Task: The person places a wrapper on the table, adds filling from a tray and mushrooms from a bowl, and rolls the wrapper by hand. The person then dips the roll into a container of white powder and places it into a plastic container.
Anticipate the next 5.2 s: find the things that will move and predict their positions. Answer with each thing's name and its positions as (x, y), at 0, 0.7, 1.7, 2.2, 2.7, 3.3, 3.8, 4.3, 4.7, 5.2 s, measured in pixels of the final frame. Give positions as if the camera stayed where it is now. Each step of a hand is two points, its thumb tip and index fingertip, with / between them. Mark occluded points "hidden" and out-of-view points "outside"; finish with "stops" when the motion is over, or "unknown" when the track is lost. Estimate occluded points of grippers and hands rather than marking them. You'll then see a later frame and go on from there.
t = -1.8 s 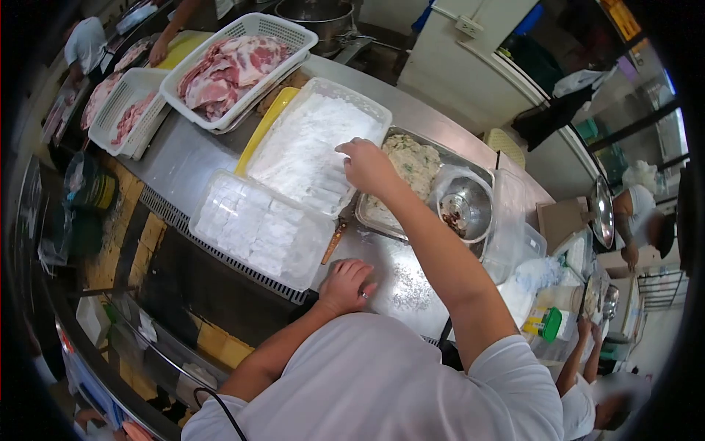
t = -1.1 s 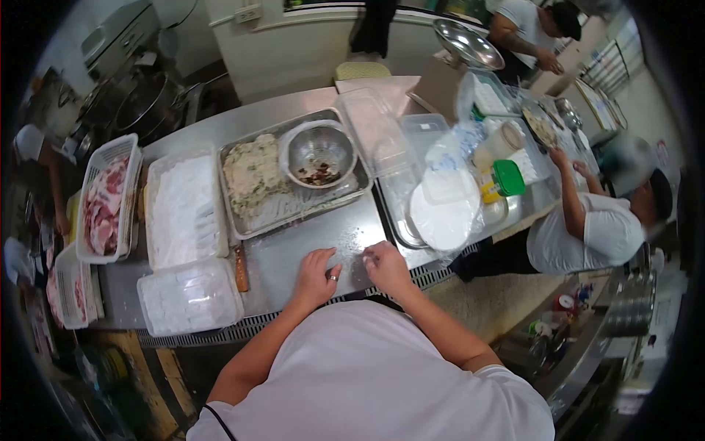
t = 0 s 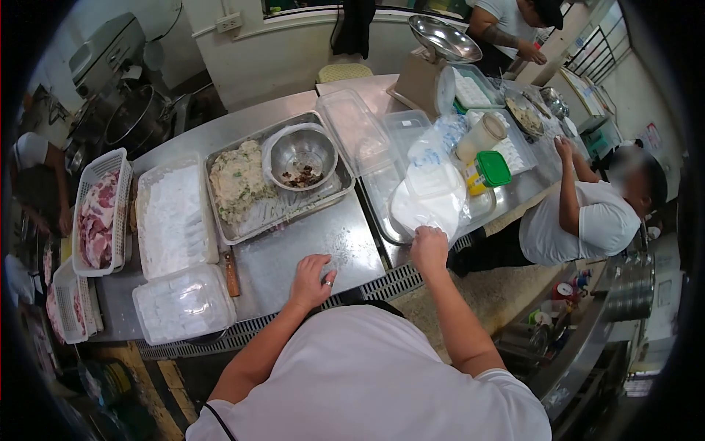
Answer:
round translucent rice paper wrapper: (425, 206) (333, 245) (295, 255) stops
portion of meat and herb filling: hidden hidden hidden hidden hidden hidden (243, 218) (294, 266) (295, 268) (300, 267)
left hand: (332, 273)/(329, 259) (310, 274)/(318, 257) (282, 278)/(283, 270) (286, 282)/(285, 273) (285, 281)/(282, 272) stops
right hand: (416, 238)/(418, 235) (328, 280)/(325, 273) (314, 289)/(310, 268) (280, 234)/(274, 212) (242, 232)/(239, 231) (233, 234)/(233, 233) (232, 222)/(236, 224) (287, 273)/(285, 265) (301, 276)/(298, 270) (308, 265)/(308, 261)

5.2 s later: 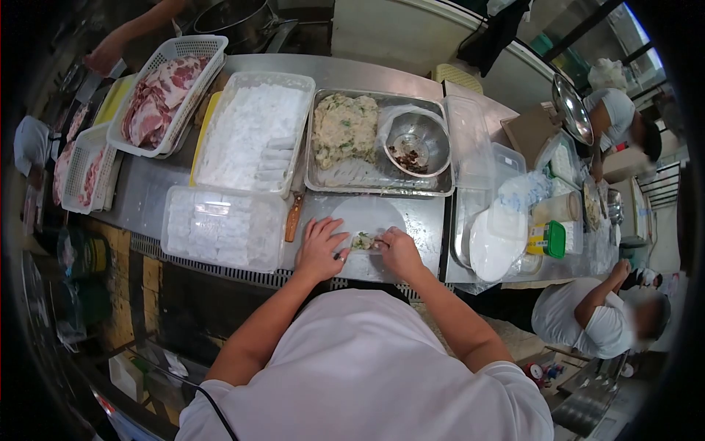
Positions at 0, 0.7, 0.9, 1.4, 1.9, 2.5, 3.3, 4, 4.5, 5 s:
dark mushroom piece: hidden hidden hidden hidden hidden (416, 154) (368, 242) (366, 241) (364, 244) (372, 244)
right hand: (379, 245)/(379, 241) (405, 210)/(401, 204) (430, 160)/(427, 154) (427, 162)/(424, 159) (423, 161)/(420, 156) (419, 159)/(418, 154) (374, 249)/(373, 242) (394, 234)/(401, 230) (386, 255)/(390, 254) (387, 251)/(391, 252)

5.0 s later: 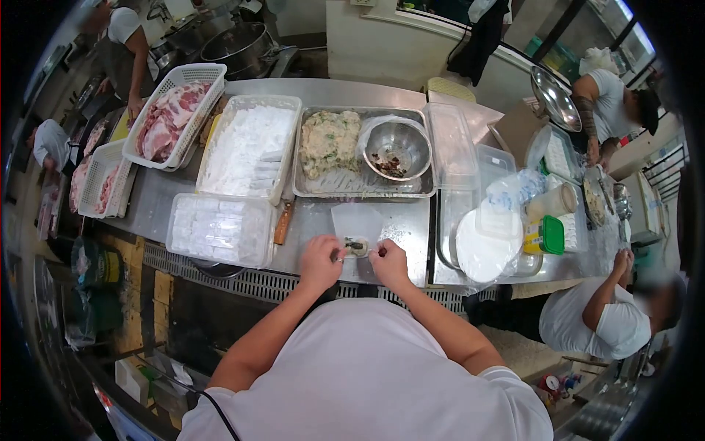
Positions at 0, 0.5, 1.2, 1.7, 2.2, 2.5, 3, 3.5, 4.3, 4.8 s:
round translucent rice paper wrapper: (357, 232) (356, 238) (353, 248) (353, 266) (356, 260) stops
left hand: (342, 252)/(338, 248) (349, 263)/(352, 244) (344, 278)/(349, 245) (347, 279)/(352, 265) (353, 257)/(353, 254) (348, 265)/(352, 254) stops
right hand: (371, 252)/(375, 253) (360, 257)/(358, 250) (365, 268)/(361, 245) (363, 280)/(362, 266) (361, 270)/(361, 262) (360, 268)/(362, 260) (364, 259)/(365, 249) (343, 212)/(352, 199) (370, 239)/(348, 215) (391, 253)/(373, 232)

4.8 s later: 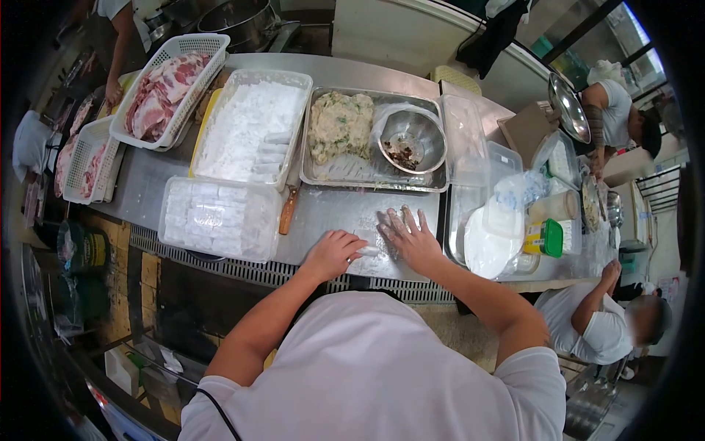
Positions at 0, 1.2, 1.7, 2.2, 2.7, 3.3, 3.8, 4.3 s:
round translucent rice paper wrapper: (365, 250) (357, 231) (282, 112) (278, 121) (280, 130) stops
left hand: (359, 257)/(366, 244) (334, 239)/(327, 220) (333, 241)/(326, 223) (333, 240)/(326, 223) (335, 241)/(328, 222) (356, 242)/(355, 225) (432, 269)/(439, 255) (428, 268)/(436, 252)
right hand: (401, 247)/(383, 225) (362, 242)/(360, 220) (279, 120)/(280, 108) (280, 115)/(274, 113) (371, 178)/(369, 152) (428, 253)/(432, 244) (475, 262)/(477, 261) (483, 262)/(490, 255)

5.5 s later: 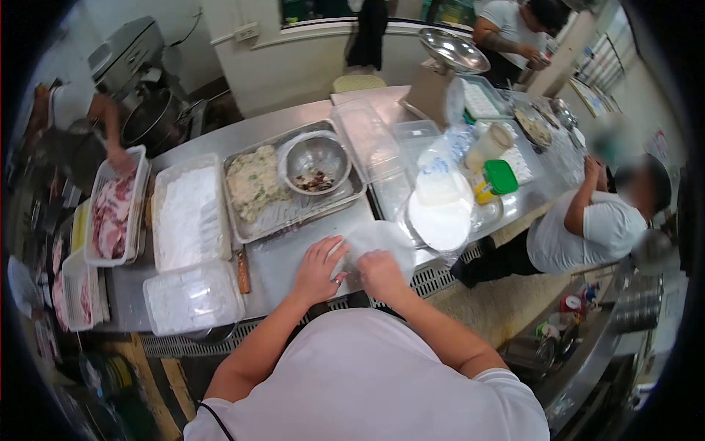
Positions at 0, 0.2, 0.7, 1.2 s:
round translucent rice paper wrapper: (378, 251) (327, 251) (298, 258) (298, 260)
left hand: (341, 275)/(347, 248) (303, 281)/(313, 268) (288, 290)/(286, 284) (294, 288)/(295, 282)
right hand: (362, 273)/(361, 265) (328, 279)/(323, 271) (325, 275)/(331, 273) (319, 292)/(313, 273)

